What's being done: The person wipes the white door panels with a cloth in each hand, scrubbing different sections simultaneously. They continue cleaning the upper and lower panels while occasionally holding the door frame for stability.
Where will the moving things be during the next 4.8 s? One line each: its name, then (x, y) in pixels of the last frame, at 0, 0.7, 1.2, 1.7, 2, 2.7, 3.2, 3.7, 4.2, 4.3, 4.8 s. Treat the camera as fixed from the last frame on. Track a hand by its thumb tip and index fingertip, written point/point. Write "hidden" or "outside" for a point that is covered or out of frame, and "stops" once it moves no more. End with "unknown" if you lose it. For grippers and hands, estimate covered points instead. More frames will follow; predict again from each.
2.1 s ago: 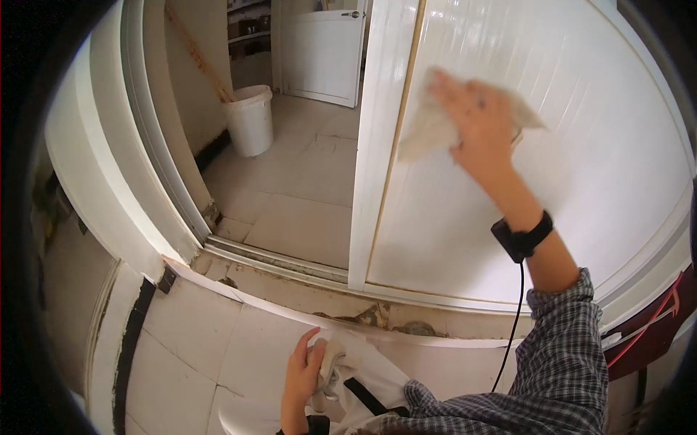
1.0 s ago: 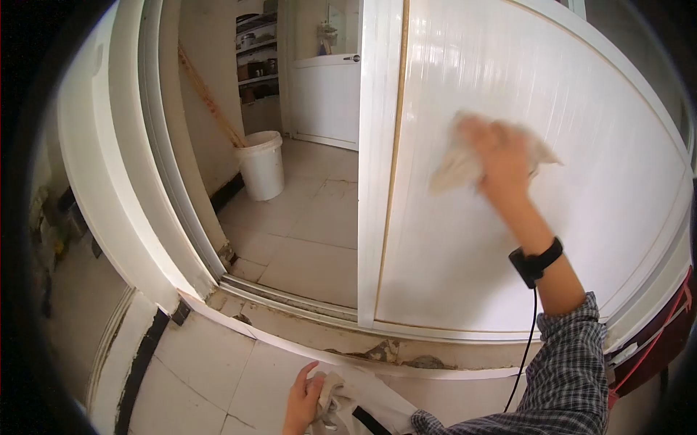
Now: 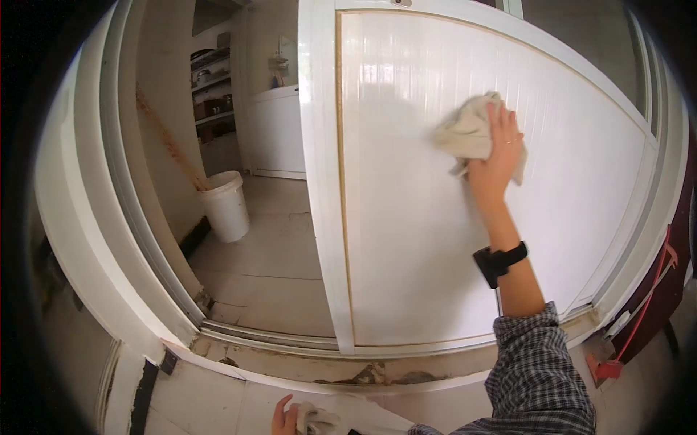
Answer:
beige cleaning cloth: (477, 135) (476, 187) (387, 344) (310, 362) (295, 360) (230, 424) (233, 431) (298, 418) (326, 414) (319, 411) (314, 409)
beige cleaning cloth: (317, 420) (335, 417) (352, 408) (350, 394) (361, 377) (428, 170) (444, 81) (396, 100) (428, 67) (485, 71) (412, 155)
left hand: (293, 408)/(290, 396) (311, 396)/(309, 387) (330, 389)/(329, 374) (312, 375)/(329, 367) (303, 373)/(309, 360) (232, 428)/(234, 416) (240, 432)/(241, 425) outside/(308, 424) (335, 434)/(325, 414) (334, 433)/(323, 415) (320, 425)/(307, 409)
right hand: (473, 148)/(481, 105) (473, 197)/(484, 162) (389, 339)/(382, 325) (350, 386)/(345, 346) (355, 368)/(357, 340) (415, 179)/(411, 141) (445, 80)/(422, 44) (383, 108)/(348, 91) (411, 61)/(389, 34) (479, 69)/(475, 36) (387, 173)/(362, 161)

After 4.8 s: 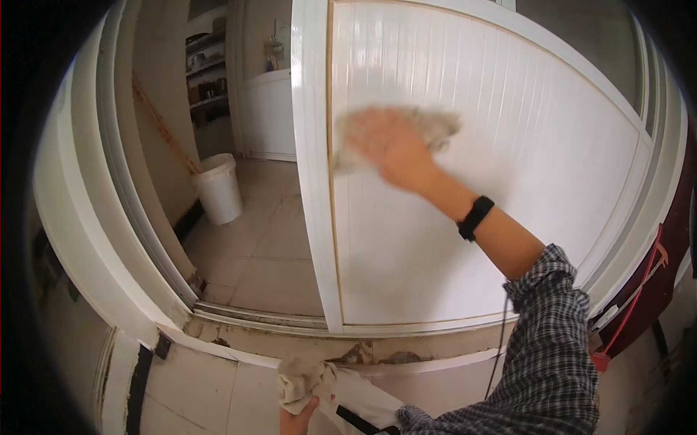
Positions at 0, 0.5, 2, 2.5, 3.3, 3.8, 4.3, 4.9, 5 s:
beige cleaning cloth: (304, 383) (293, 377) (283, 356) (398, 319) (458, 270) (457, 272) (456, 278) (458, 271) (456, 271)
beige cleaning cloth: (401, 133) (436, 137) (336, 390) (368, 381) (337, 384) (334, 387) (332, 386) (327, 388) (326, 388)
left hand: (310, 399)/(298, 384) (307, 393)/(297, 380) (316, 367)/(296, 356) (373, 382)/(345, 344) (324, 373)/(296, 345) (321, 376)/(296, 351) (319, 375)/(293, 352) (311, 376)/(284, 356) (311, 375)/(285, 355)
right hand: (377, 150)/(353, 137) (419, 145)/(405, 120) (331, 377)/(325, 348) (405, 308)/(418, 293) (447, 276)/(464, 264) (445, 278)/(445, 273) (446, 287)/(444, 274) (449, 279)/(452, 263) (447, 284)/(449, 267)

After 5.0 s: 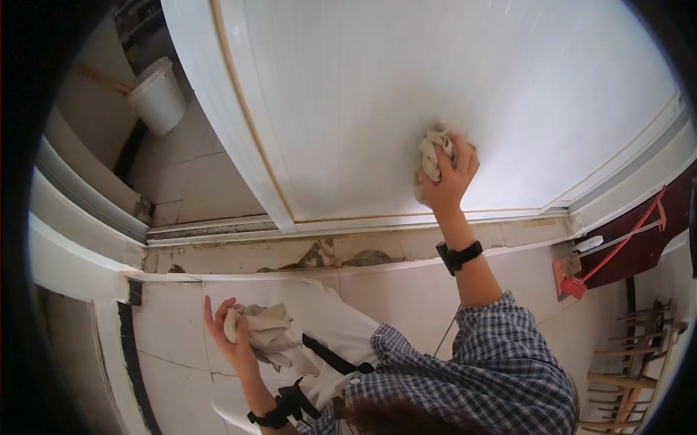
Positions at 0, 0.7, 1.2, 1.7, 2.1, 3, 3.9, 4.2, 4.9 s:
beige cleaning cloth: (438, 157) (425, 165) (499, 267) (651, 327) (507, 185) (437, 157) (426, 167) (426, 163) (417, 173)
beige cleaning cloth: (265, 332) (266, 333) (238, 270) (146, 310) (236, 206) (273, 195) stops
left hand: (243, 318)/(210, 296) (246, 313)/(212, 286) (236, 241)/(216, 200) (147, 279)/(143, 239) (231, 162)/(211, 128) (266, 144)/(229, 129) stops
right hand: (423, 174)/(428, 151) (422, 153)/(432, 138) (512, 247)/(514, 231) (644, 350)/(656, 319) (517, 159)/(525, 151) (423, 173)/(428, 146) (416, 170)/(428, 144) (418, 160)/(430, 137) (412, 164)/(425, 147)

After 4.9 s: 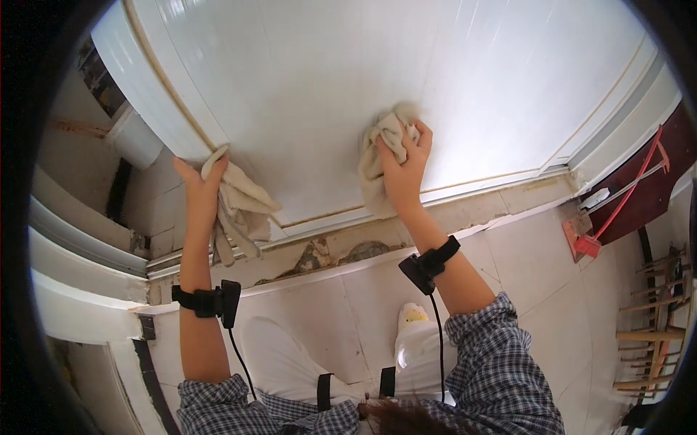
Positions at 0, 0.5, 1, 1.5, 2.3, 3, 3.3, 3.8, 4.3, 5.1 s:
beige cleaning cloth: (387, 150) (387, 138) (398, 139) (401, 130) (404, 136) (407, 137) (403, 133) (413, 137) (413, 136) (424, 127)
right hand: (379, 141)/(390, 120) (379, 129)/(389, 107) (389, 144)/(398, 117) (389, 140)/(395, 109) (390, 149)/(395, 119) (393, 150)/(397, 118) (392, 147)/(395, 115) (403, 146)/(414, 116) (402, 140)/(414, 115) (415, 127)/(432, 98)

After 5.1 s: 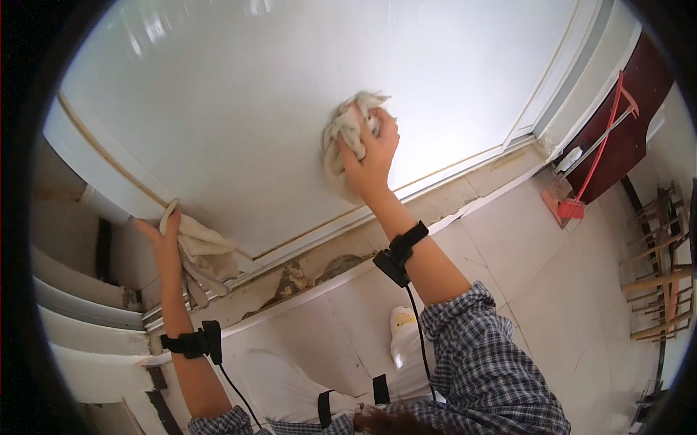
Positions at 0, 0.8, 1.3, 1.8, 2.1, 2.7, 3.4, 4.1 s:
beige cleaning cloth: (350, 137) (355, 132) (361, 144) (353, 134) (352, 143) (345, 129) (353, 131) (343, 123)
right hand: (342, 139)/(351, 107) (346, 151)/(348, 117) (352, 153)/(353, 124) (347, 135)/(353, 107) (346, 139)/(354, 111) (338, 133)/(341, 102) (345, 127)/(353, 99) (336, 127)/(340, 92)

